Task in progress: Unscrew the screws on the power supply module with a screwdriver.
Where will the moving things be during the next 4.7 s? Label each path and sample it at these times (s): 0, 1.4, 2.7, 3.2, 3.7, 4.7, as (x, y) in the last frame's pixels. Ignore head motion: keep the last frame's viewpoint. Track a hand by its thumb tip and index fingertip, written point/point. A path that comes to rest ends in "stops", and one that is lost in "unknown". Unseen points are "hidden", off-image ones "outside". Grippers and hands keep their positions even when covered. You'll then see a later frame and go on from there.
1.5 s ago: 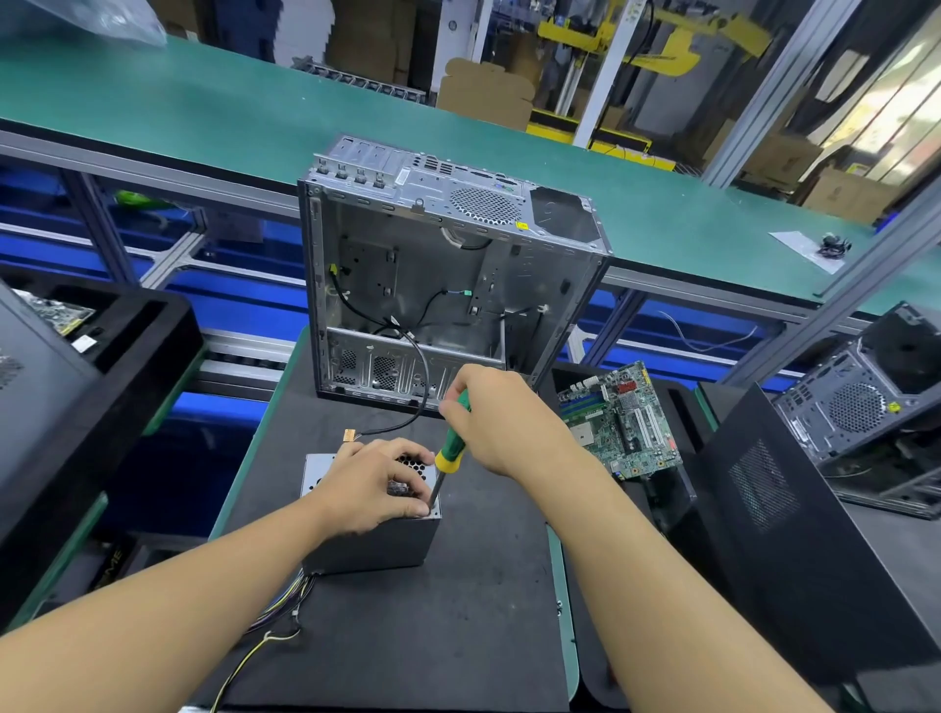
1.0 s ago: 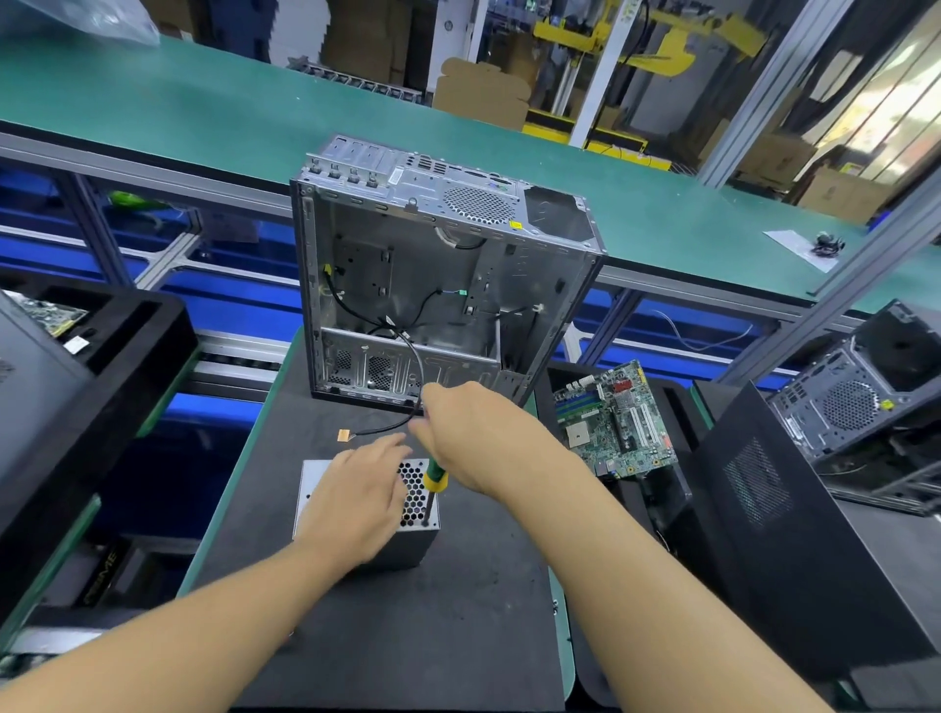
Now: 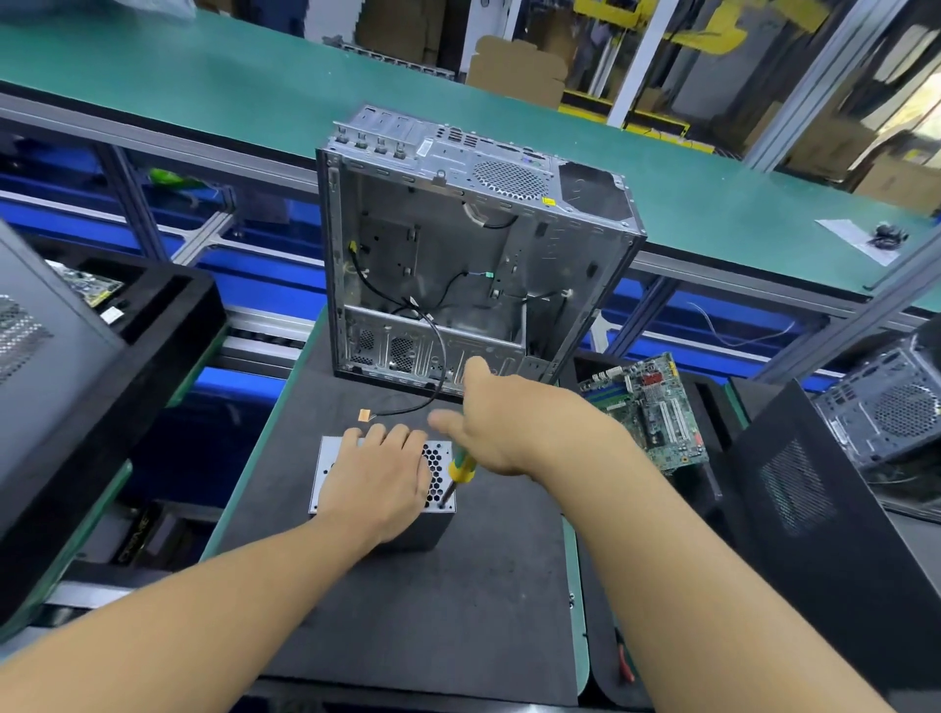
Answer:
right hand: (446, 416)/(475, 408) (455, 433)/(434, 417) (427, 430)/(441, 421) (445, 420)/(474, 411) (433, 414)/(457, 408) (455, 402)/(486, 405)

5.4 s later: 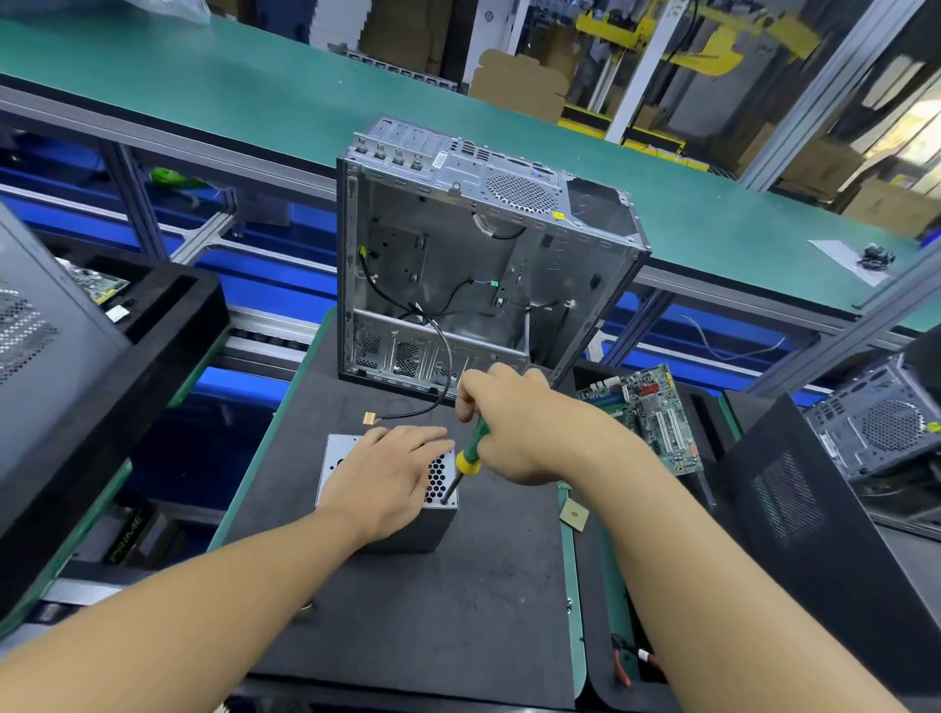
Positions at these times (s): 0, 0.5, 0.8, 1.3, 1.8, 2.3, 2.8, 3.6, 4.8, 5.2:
left hand: (424, 465)/(452, 441) (425, 486)/(447, 468) (424, 496)/(440, 493) (429, 503)/(435, 501) (430, 503)/(438, 502) (445, 503)/(438, 504) (448, 505)/(437, 504) (448, 516)/(452, 489) (434, 512)/(442, 501) (432, 510)/(443, 501)
right hand: (486, 437)/(468, 419) (468, 444)/(466, 424) (466, 402)/(492, 411) (477, 411)/(487, 410) (467, 434)/(470, 415) (454, 433)/(462, 410) (457, 445)/(465, 398) (467, 427)/(466, 411) (458, 413)/(471, 415) (462, 427)/(461, 417)

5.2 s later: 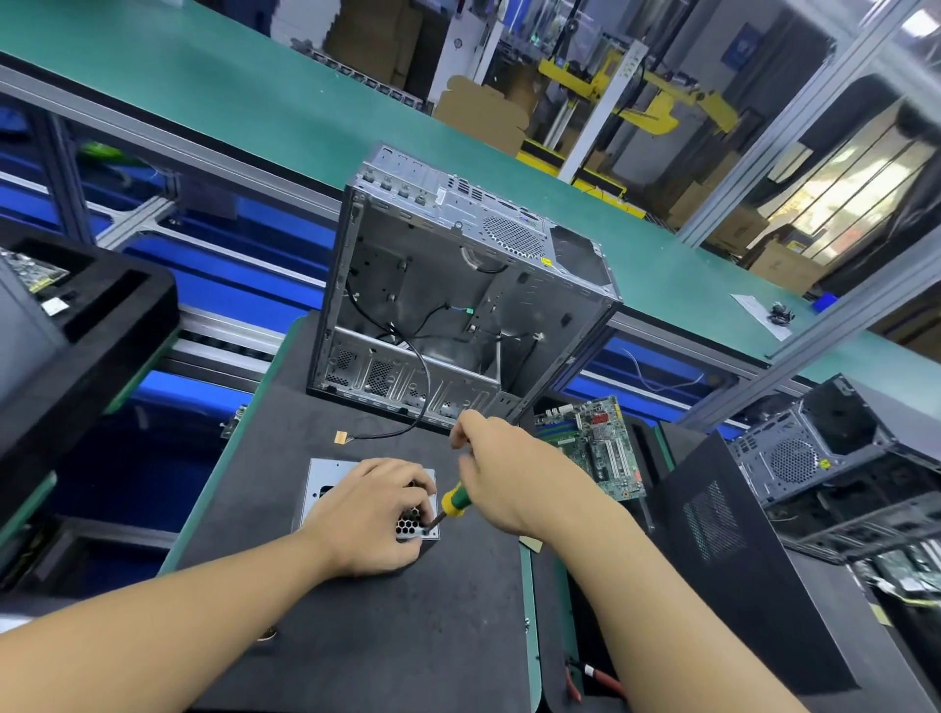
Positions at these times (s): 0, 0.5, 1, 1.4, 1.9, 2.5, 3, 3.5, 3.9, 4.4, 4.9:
green and yellow screwdriver: (456, 500) (453, 497) (464, 489) (474, 487) (502, 491) (505, 494) (483, 499) (478, 497) (488, 484) (475, 492) (477, 487)
left hand: (413, 534)/(424, 525) (416, 533)/(424, 524) (415, 531)/(425, 523) (432, 532)/(428, 524) (426, 523)/(427, 524) (429, 521)/(425, 516) (410, 527)/(429, 529) stops
right hand: (461, 457)/(457, 447) (454, 479)/(452, 460) (479, 468)/(463, 458) (489, 461)/(478, 458) (524, 465)/(510, 463) (530, 469)/(514, 466) (506, 474)/(493, 471) (501, 469)/(487, 468) (514, 457)/(498, 456) (498, 465)/(483, 465) (500, 460)/(484, 459)

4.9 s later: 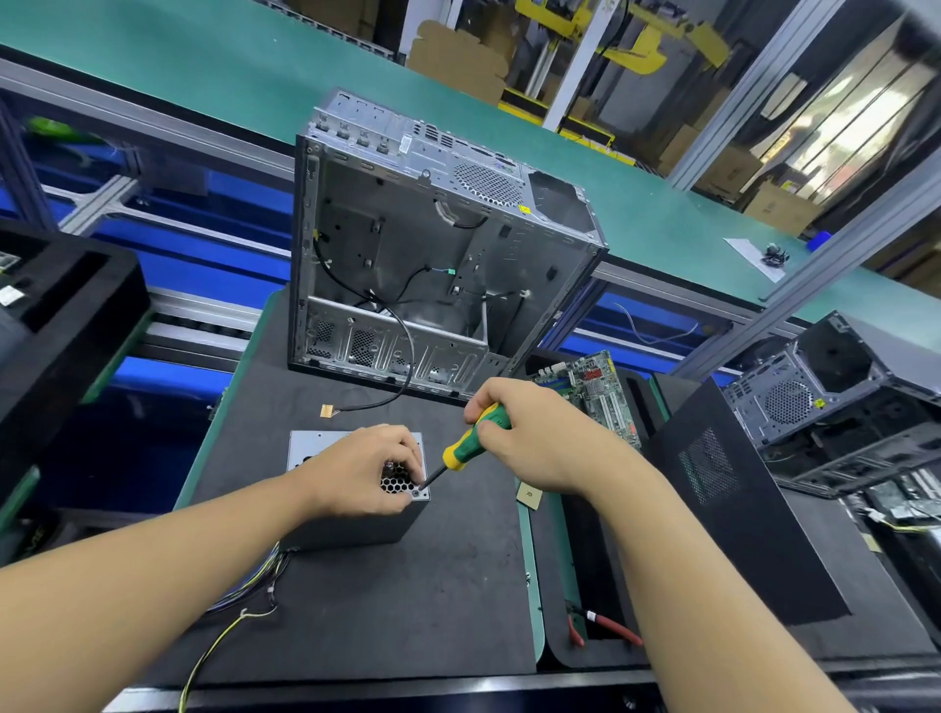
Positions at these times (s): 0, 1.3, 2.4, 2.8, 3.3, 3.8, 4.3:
green and yellow screwdriver: (462, 450) (455, 455) (447, 459) (451, 453) (457, 443) (506, 460) (523, 544)
power supply module with circuit board and cables: (354, 488) (356, 488) (358, 486) (355, 484) (355, 484) (355, 485) (420, 491)
grey metal power supply cover: (351, 529) (355, 530) (356, 534) (355, 535) (354, 532) (356, 533) (419, 489)
left hand: (404, 494)/(420, 487) (420, 495)/(421, 499) (405, 495)/(431, 476) (407, 502)/(428, 475) (413, 496)/(418, 486) (413, 513)/(427, 430) (396, 430)/(413, 445)
right hand: (484, 420)/(468, 421) (469, 417)/(464, 423) (448, 420)/(462, 428) (452, 410)/(474, 418) (465, 397)/(483, 405) (496, 414)/(526, 433) (483, 441)/(476, 462)

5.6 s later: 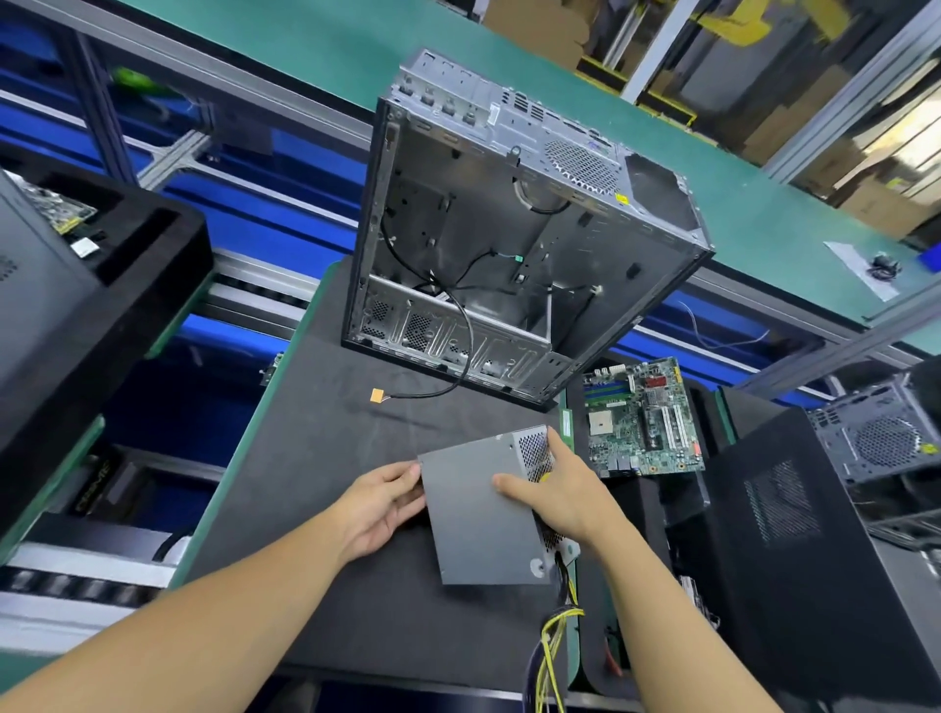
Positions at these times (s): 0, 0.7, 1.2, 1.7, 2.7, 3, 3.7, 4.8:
green and yellow screwdriver: (547, 479) (596, 572) (555, 587) (648, 630) (534, 518) (501, 483) (504, 529) (488, 536)
power supply module with circuit board and cables: (497, 507) (495, 501) (484, 510) (498, 510) (446, 492) (446, 480) (408, 477) (396, 472)
grey metal power supply cover: (479, 513) (486, 500) (485, 506) (498, 510) (446, 492) (443, 480) (363, 486) (339, 480)
left hand: (418, 471)/(431, 466) (388, 443)/(402, 442) (485, 451)/(497, 447) (607, 504)/(613, 510) (503, 471)/(442, 415) (500, 452)/(433, 402) (432, 450)/(408, 390) (411, 433)/(387, 413)
right hand: (491, 477)/(540, 425) (514, 467)/(531, 453) (521, 485)/(516, 511) (625, 526)/(627, 551) (509, 523)/(509, 482) (466, 484)/(488, 470) (412, 471)/(446, 468) (401, 459)/(423, 471)

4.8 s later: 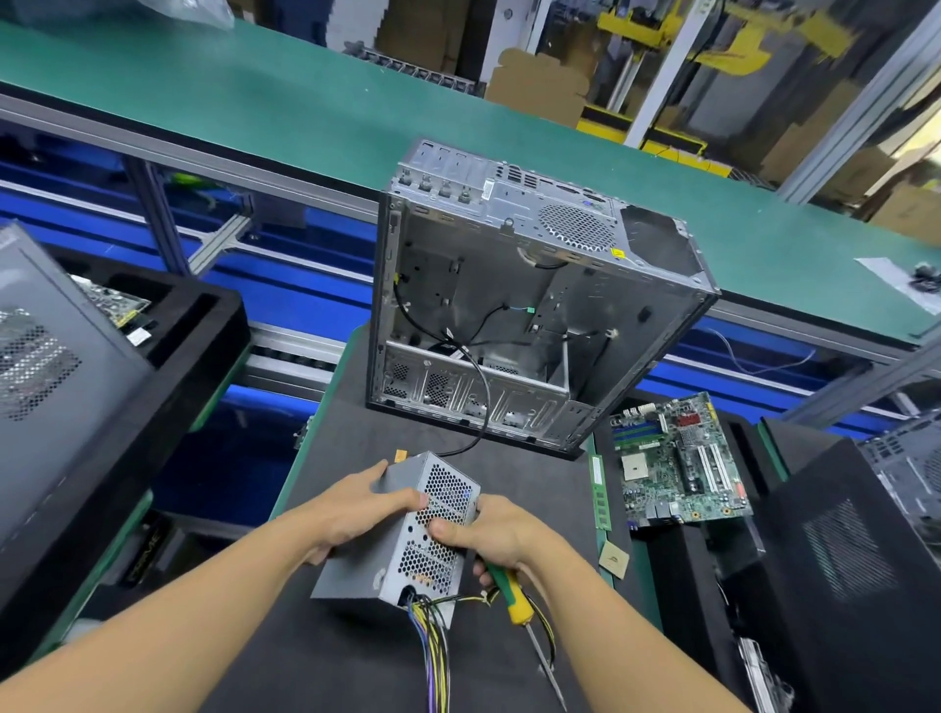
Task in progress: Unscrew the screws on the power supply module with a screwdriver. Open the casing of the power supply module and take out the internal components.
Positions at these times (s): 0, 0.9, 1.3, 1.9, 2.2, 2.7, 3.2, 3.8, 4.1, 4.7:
green and yellow screwdriver: (516, 603) (501, 596) (503, 597) (505, 590) (504, 561) (512, 568) (553, 606) (552, 594) (569, 520) (534, 509)
power supply module with circuit board and cables: (418, 538) (407, 537) (407, 532) (409, 532) (420, 543) (423, 548) (444, 583) (440, 586) (441, 595) (441, 595)
grey metal power supply cover: (362, 550) (349, 544) (348, 540) (343, 544) (353, 551) (356, 556) (382, 495) (368, 441) (384, 434) (473, 494)
left hand: (430, 497)/(409, 475) (399, 488)/(408, 464) (395, 488)/(401, 461) (396, 494)/(401, 471) (414, 496)/(409, 460) (422, 501)/(410, 501) (374, 459)/(363, 453) (354, 405)/(363, 411) (342, 433)/(355, 442) (436, 472)/(447, 463)
right hand: (423, 524)/(446, 534) (408, 518)/(433, 514) (410, 520)/(432, 515) (415, 523)/(439, 495) (413, 457)/(450, 466) (427, 471)/(440, 489) (507, 529)/(496, 519) (506, 508)/(502, 517) (573, 472)/(580, 469) (551, 491)/(541, 495)

